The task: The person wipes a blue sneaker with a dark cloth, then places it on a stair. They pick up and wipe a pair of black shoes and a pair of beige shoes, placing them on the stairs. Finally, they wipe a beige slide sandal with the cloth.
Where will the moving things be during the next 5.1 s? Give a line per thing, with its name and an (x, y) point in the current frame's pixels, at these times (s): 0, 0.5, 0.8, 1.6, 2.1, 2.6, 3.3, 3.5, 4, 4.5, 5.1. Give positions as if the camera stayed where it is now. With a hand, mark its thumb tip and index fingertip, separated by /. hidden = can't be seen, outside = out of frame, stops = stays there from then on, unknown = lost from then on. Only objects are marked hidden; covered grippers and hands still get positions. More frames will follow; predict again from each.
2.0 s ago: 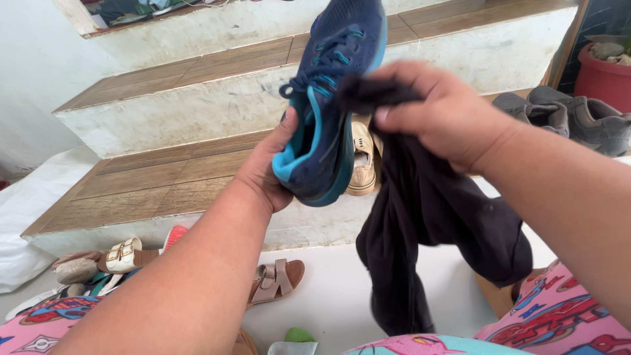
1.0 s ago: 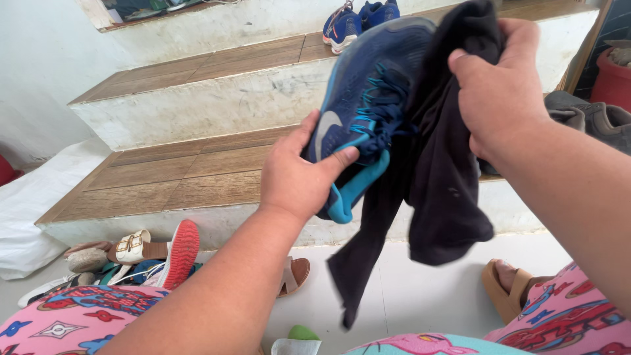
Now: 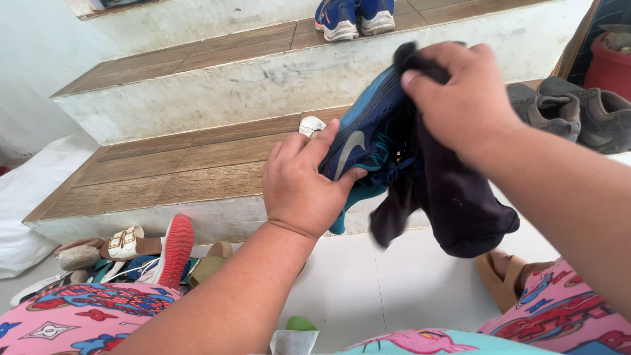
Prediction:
navy blue sneaker with turquoise lining: (373, 143) (377, 148) (361, 153) (364, 133) (364, 98) (331, 96) (345, 134) (342, 129) (350, 117) (370, 131) (349, 125)
dark cloth: (446, 177) (444, 188) (426, 217) (438, 199) (412, 192) (426, 172) (415, 225) (415, 229) (435, 196) (431, 173) (421, 225)
left hand: (363, 177)/(339, 125) (359, 180)/(340, 132) (355, 178)/(339, 132) (346, 164)/(314, 146) (334, 118)/(352, 120) (295, 113)/(337, 117) (310, 146)/(354, 153) (306, 141)/(349, 147) (312, 135)/(354, 139) (331, 149)/(375, 156) (307, 141)/(354, 147)
right hand: (407, 78)/(419, 61) (417, 90)/(431, 76) (368, 150)/(371, 131) (436, 101)/(439, 96) (388, 119)/(389, 83) (434, 70)/(429, 45) (369, 151)/(365, 127) (382, 158)/(376, 141) (418, 103)/(418, 86) (426, 65)/(418, 67) (379, 158)/(373, 157)

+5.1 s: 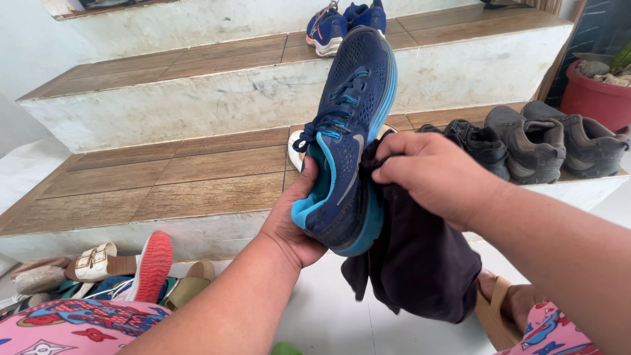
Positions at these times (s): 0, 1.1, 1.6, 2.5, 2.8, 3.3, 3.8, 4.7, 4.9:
navy blue sneaker with turquoise lining: (347, 140) (341, 151) (352, 162) (328, 157) (345, 166) (329, 158) (337, 159) (339, 159) (349, 162)
dark cloth: (419, 242) (398, 260) (411, 210) (400, 246) (402, 189) (391, 263) (395, 223) (390, 210) (401, 216)
left hand: (305, 155)/(351, 161) (299, 167)/(343, 171) (311, 173)/(354, 182) (290, 167)/(328, 165) (310, 174)/(348, 183) (291, 170)/(328, 171) (300, 171)/(338, 178) (303, 171)/(341, 176) (311, 173)/(351, 181)
right hand: (377, 173)/(371, 172) (367, 177)/(364, 177) (381, 114)/(383, 127) (356, 175)/(360, 189) (396, 97)/(396, 101) (344, 181)/(352, 202) (383, 119)/(380, 138) (397, 107)/(387, 138) (389, 115)/(384, 146)

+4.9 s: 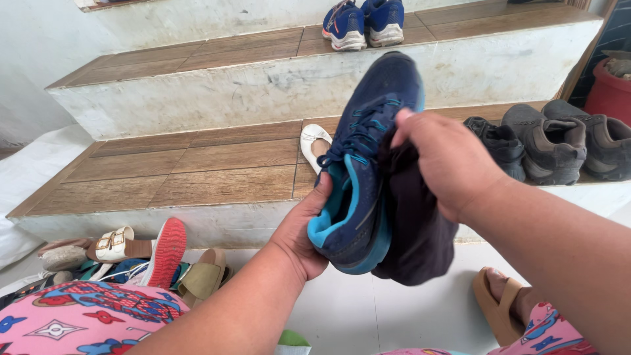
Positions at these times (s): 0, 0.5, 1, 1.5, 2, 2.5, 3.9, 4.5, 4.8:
navy blue sneaker with turquoise lining: (363, 161) (354, 160) (351, 156) (352, 153) (353, 155) (345, 150) (350, 154) (375, 158) (366, 154)
dark cloth: (414, 217) (410, 227) (417, 241) (414, 257) (407, 238) (414, 247) (416, 254) (424, 251) (447, 270)
left hand: (324, 170)/(364, 180) (317, 172)/(353, 176) (313, 168)/(349, 171) (312, 166)/(351, 170) (316, 169)/(352, 176) (308, 166)/(343, 165) (313, 168)/(350, 170) (337, 172)/(371, 178) (333, 165)/(368, 168)
right hand: (407, 114)/(399, 146) (428, 99)/(413, 132) (397, 124)/(391, 162) (374, 153)/(373, 191) (396, 123)/(389, 159) (391, 130)/(388, 178) (367, 157)/(374, 196) (397, 148)/(400, 184) (386, 159)/(398, 205)

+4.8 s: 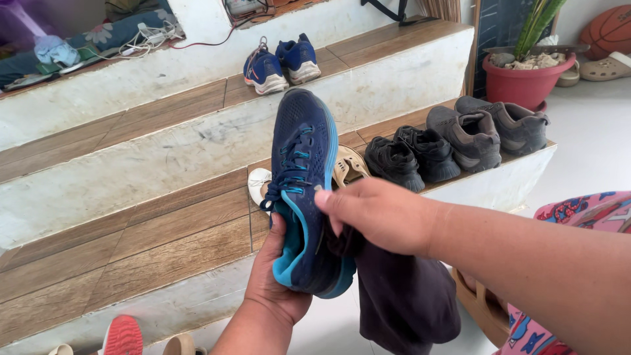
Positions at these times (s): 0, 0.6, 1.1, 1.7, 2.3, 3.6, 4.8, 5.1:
navy blue sneaker with turquoise lining: (306, 192) (325, 197) (303, 189) (315, 188) (316, 189) (308, 195) (306, 190) (315, 197)
dark cloth: (404, 291) (395, 282) (397, 294) (399, 263) (393, 277) (393, 290) (386, 279) (376, 248)
left hand: (275, 212)/(313, 204) (293, 217)/(326, 216) (271, 206)/(314, 198) (282, 204)/(321, 195) (282, 206)/(323, 203) (275, 212)/(309, 202) (275, 215)/(306, 208) (283, 218)/(311, 215)
right hand: (321, 197)/(345, 238) (318, 190)/(332, 225) (326, 193)/(345, 230) (342, 164)/(349, 200) (336, 172)/(348, 211) (323, 190)/(342, 233) (333, 174)/(335, 212) (378, 113)/(373, 144)

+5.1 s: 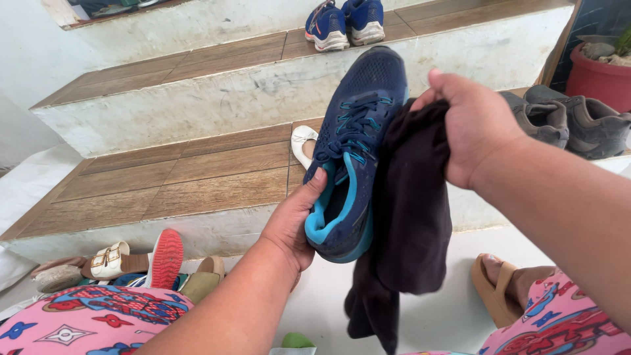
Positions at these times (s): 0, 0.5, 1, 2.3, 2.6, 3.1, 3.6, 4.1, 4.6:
navy blue sneaker with turquoise lining: (355, 153) (347, 148) (354, 147) (344, 154) (334, 140) (332, 137) (333, 135) (345, 142) (323, 148)
dark cloth: (406, 212) (414, 240) (395, 214) (410, 215) (413, 249) (391, 245) (408, 233) (405, 237) (392, 257)
left hand: (322, 166)/(347, 172) (311, 162)/(340, 168) (318, 165)/(346, 171) (314, 165)/(337, 169) (301, 158)/(333, 160) (297, 156)/(329, 154) (297, 152)/(336, 153) (305, 158)/(365, 159) (318, 159)/(351, 156)
right hand: (438, 74)/(426, 107) (376, 128)/(371, 172) (414, 86)/(402, 118) (383, 120)/(380, 153) (376, 134)/(372, 175) (376, 127)/(370, 178) (401, 119)/(380, 152) (401, 102)/(360, 147) (368, 123)/(336, 160)

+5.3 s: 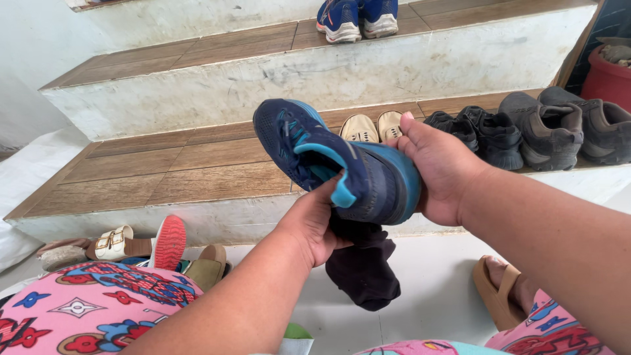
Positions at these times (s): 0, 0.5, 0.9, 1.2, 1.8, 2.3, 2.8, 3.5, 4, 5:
navy blue sneaker with turquoise lining: (335, 163) (335, 167) (352, 166) (364, 173) (381, 176) (377, 198) (363, 195) (344, 199) (362, 164) (332, 176)
dark cloth: (361, 264) (337, 274) (339, 279) (340, 281) (332, 253) (321, 205) (329, 229) (280, 208) (336, 218) (304, 193)
left hand: (349, 165)/(367, 181) (353, 191)/(350, 201) (364, 197)/(360, 196) (366, 192)/(366, 197) (327, 167)/(332, 178) (309, 165)/(305, 126) (330, 169)/(293, 133) (252, 151)/(235, 136) (317, 161)/(313, 153) (272, 140)/(229, 127)
right hand: (405, 113)/(375, 149) (358, 165)/(376, 151) (361, 187)/(369, 165) (365, 168)/(366, 170) (387, 167)/(385, 161) (375, 189)/(372, 182) (366, 183)/(362, 179) (377, 207)/(359, 187) (372, 169)/(368, 158) (361, 186)/(347, 157)

